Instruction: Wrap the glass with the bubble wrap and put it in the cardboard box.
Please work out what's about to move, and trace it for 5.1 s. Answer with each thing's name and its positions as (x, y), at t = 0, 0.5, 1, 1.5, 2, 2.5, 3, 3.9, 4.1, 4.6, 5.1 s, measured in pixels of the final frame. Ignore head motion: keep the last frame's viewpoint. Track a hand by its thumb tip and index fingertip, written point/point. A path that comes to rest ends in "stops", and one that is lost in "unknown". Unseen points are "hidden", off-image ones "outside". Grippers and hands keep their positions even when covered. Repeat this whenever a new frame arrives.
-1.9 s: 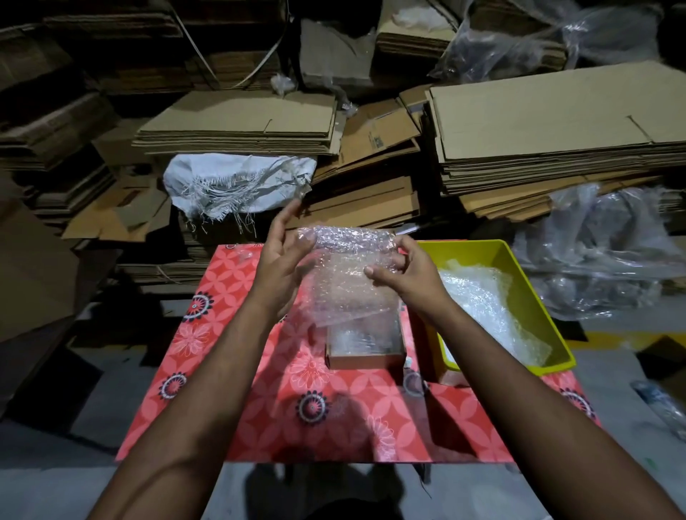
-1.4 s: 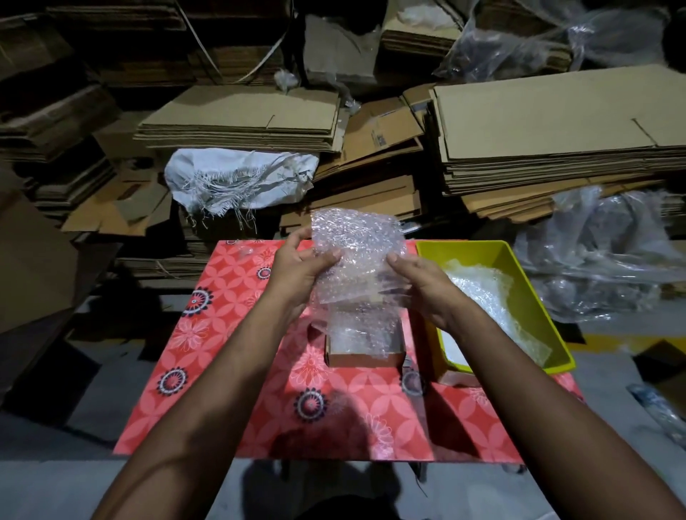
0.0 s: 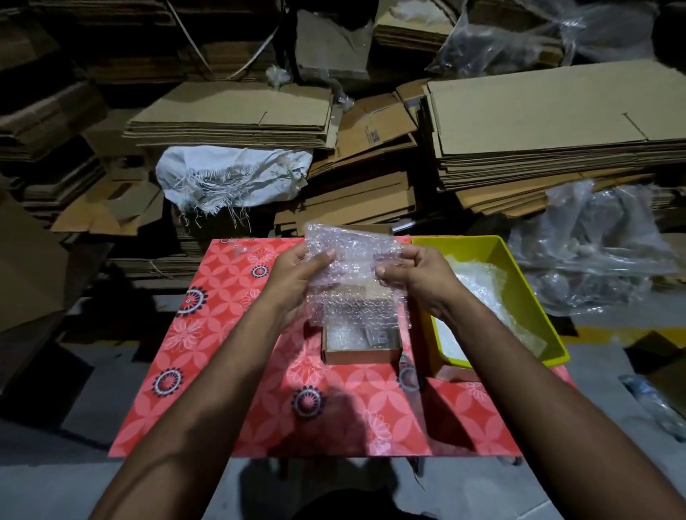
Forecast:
clear bubble wrap sheet: (356, 273) (362, 278) (358, 277) (365, 283) (368, 267) (365, 282) (365, 278) (367, 289) (366, 292) (355, 292) (355, 298)
left hand: (337, 259)/(328, 251) (344, 258)/(325, 247) (342, 258)/(336, 255) (340, 266)/(339, 255) (328, 263)/(337, 259) (328, 279)/(330, 275) (344, 282)/(317, 257) (332, 277)/(337, 280) (339, 307)/(339, 285) (348, 294)/(346, 294) (342, 291)/(341, 282)
right hand: (377, 277)/(378, 263) (377, 284)/(386, 270) (375, 288)/(380, 277) (378, 263)/(385, 283) (378, 271)/(373, 261) (388, 283)/(386, 282) (407, 244)/(384, 249) (390, 269)/(383, 278) (384, 292)/(391, 268) (360, 294)/(356, 287) (365, 301)/(361, 291)

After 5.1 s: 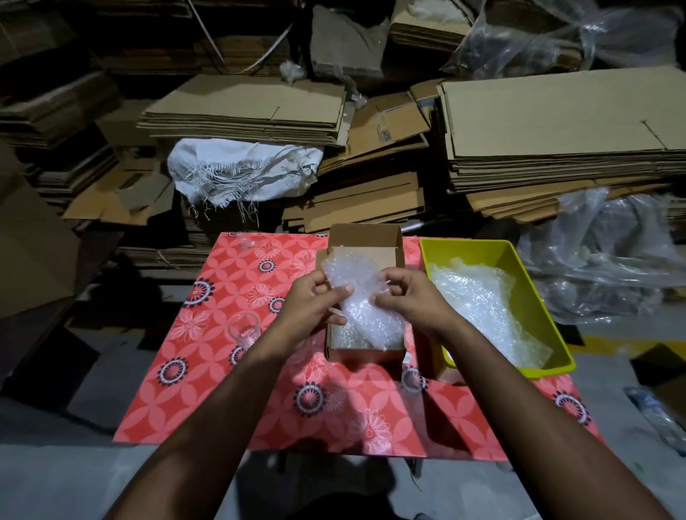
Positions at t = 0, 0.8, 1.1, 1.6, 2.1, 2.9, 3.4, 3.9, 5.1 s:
clear bubble wrap sheet: (361, 297) (356, 281) (360, 282) (361, 291) (363, 290) (364, 302) (357, 296) (351, 302) (256, 316)
left hand: (349, 289)/(349, 280) (333, 292)/(331, 274) (314, 290)/(333, 286) (341, 293)/(336, 267) (330, 288)/(342, 282) (362, 308)/(359, 293) (354, 298)/(347, 296) (330, 294)/(344, 287) (239, 355)/(218, 332)
right hand: (371, 300)/(368, 290) (386, 283)/(389, 279) (399, 283)/(398, 279) (385, 291)/(387, 264) (395, 291)/(386, 284) (369, 295)/(380, 267) (363, 295)/(359, 284) (358, 296)/(351, 285) (260, 318)/(257, 308)

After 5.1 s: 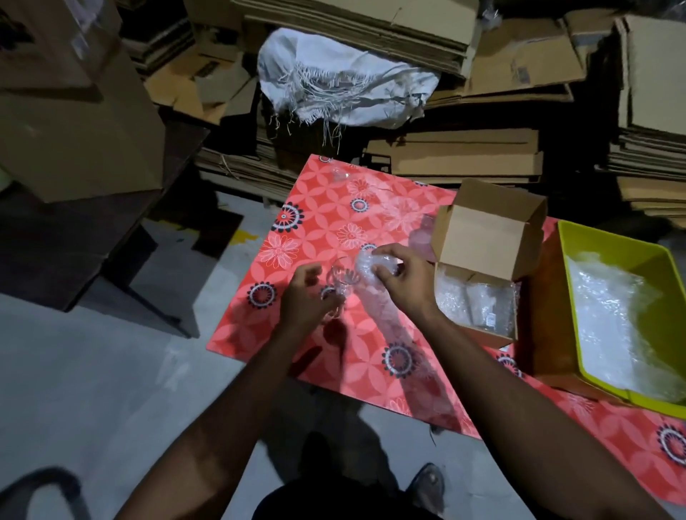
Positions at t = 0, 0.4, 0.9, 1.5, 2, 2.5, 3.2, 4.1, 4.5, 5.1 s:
clear bubble wrap sheet: (374, 266) (347, 270) (349, 290) (350, 293) (356, 294) (374, 296) (394, 297) stops
clear bubble wrap sheet: hidden hidden hidden hidden hidden hidden (597, 311) (613, 268) (510, 290) (494, 281)
small clear drinking glass: (343, 278) (339, 278) (348, 293) (350, 294) (356, 294) (372, 296) (392, 299) stops
left hand: (343, 301)/(322, 271) (353, 298)/(344, 269) (354, 317)/(345, 286) (343, 313)/(348, 291) (355, 318)/(351, 289) (370, 319)/(365, 289) (459, 307)/(448, 265) (512, 312)/(510, 276) (491, 274)/(499, 265) (499, 237)/(498, 257)
right hand: (376, 269)/(374, 257) (354, 276)/(353, 276) (362, 287)/(359, 272) (333, 314)/(361, 317) (357, 315)/(363, 305) (383, 308)/(373, 291) (591, 327)/(599, 315) (635, 272)/(635, 285) (535, 298)/(531, 283) (505, 295)/(546, 251)

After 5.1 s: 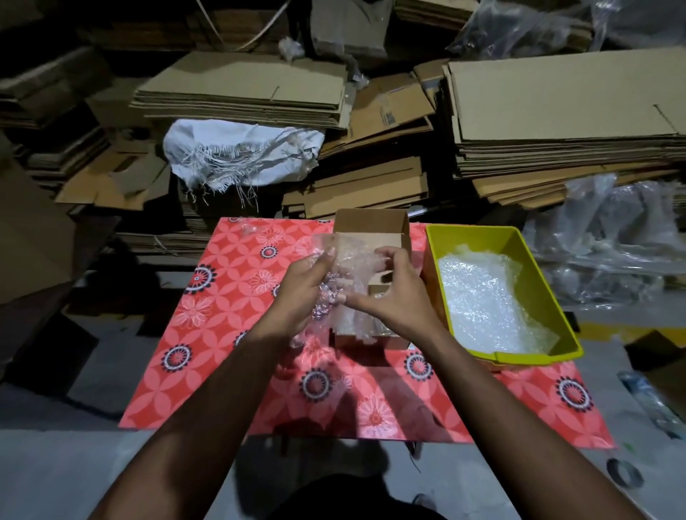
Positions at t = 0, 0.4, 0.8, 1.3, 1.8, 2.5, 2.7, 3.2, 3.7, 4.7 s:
clear bubble wrap sheet: (341, 287) (359, 304) (351, 303) (352, 294) (366, 283) (373, 272) (365, 273) (369, 272) stops
left hand: (332, 250)/(345, 267) (311, 238)/(312, 242) (321, 234)/(350, 255) (325, 260)/(322, 256) (321, 263)/(328, 255) (338, 264)/(331, 235) (343, 264)/(319, 215) (343, 263)/(330, 259) (332, 270)/(335, 258) (333, 278)/(328, 247)
right hand: (339, 296)/(376, 253) (404, 300)/(392, 281) (366, 288)/(380, 293) (390, 300)/(382, 284) (409, 270)/(400, 260) (402, 275)/(419, 250) (396, 281)/(400, 251) (406, 269)/(397, 270) (408, 278)/(400, 258) (406, 280)/(409, 251)

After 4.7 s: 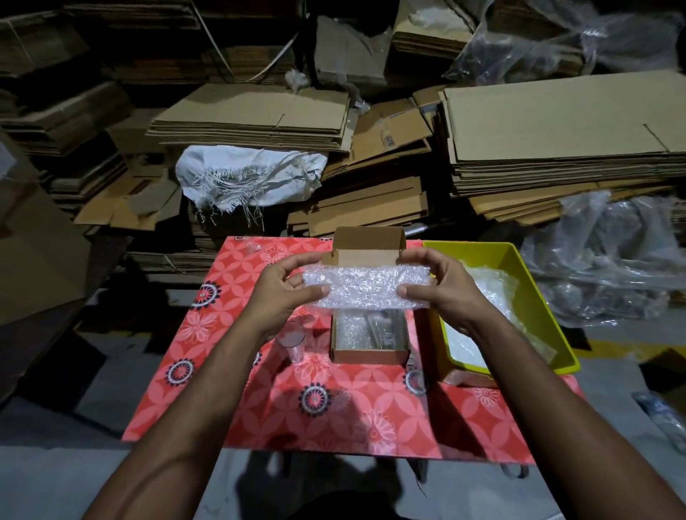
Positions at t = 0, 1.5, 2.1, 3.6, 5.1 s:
clear bubble wrap sheet: (364, 287) (369, 295) (358, 290) (334, 303) (285, 335)
small clear drinking glass: (293, 345) (293, 345) (293, 345) (293, 345) (277, 337)
left hand: (327, 292)/(322, 263) (356, 305)/(359, 279) (364, 296)/(360, 290) (327, 310)/(328, 297) (294, 357)/(287, 324)
right hand: (398, 294)/(401, 266) (389, 278)/(388, 270) (365, 292)/(369, 287) (339, 296)/(341, 287) (295, 335)/(292, 335)

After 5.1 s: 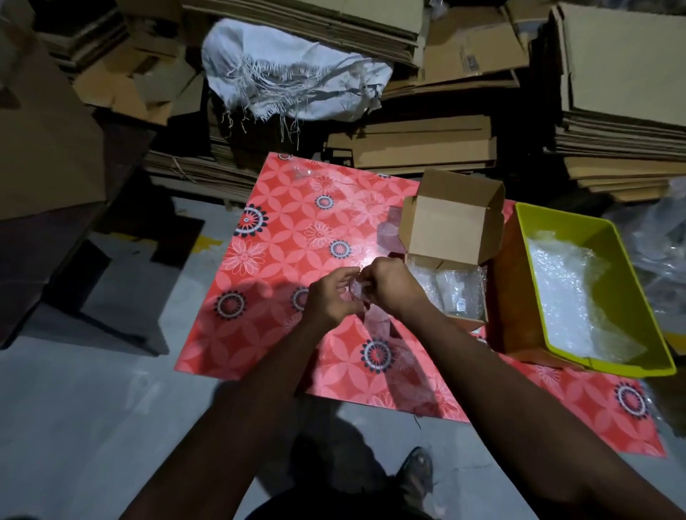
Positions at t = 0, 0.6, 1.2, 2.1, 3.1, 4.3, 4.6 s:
clear bubble wrap sheet: (359, 287) (349, 291) (363, 286) (364, 285) (424, 298) (426, 287) (426, 287)
small clear drinking glass: (357, 291) (348, 294) (362, 290) (364, 289) (425, 300) (426, 289) (426, 289)
left hand: (367, 312)/(357, 274) (364, 313)/(357, 277) (364, 312)/(356, 274) (364, 313)/(356, 278) (427, 289)/(415, 278) (406, 279)/(412, 272) (457, 286)/(463, 283)
right hand: (371, 289)/(366, 288) (367, 297)/(362, 298) (370, 316)/(365, 299) (364, 336)/(358, 301) (414, 332)/(445, 275) (500, 269)/(496, 250) (554, 308)/(560, 292)

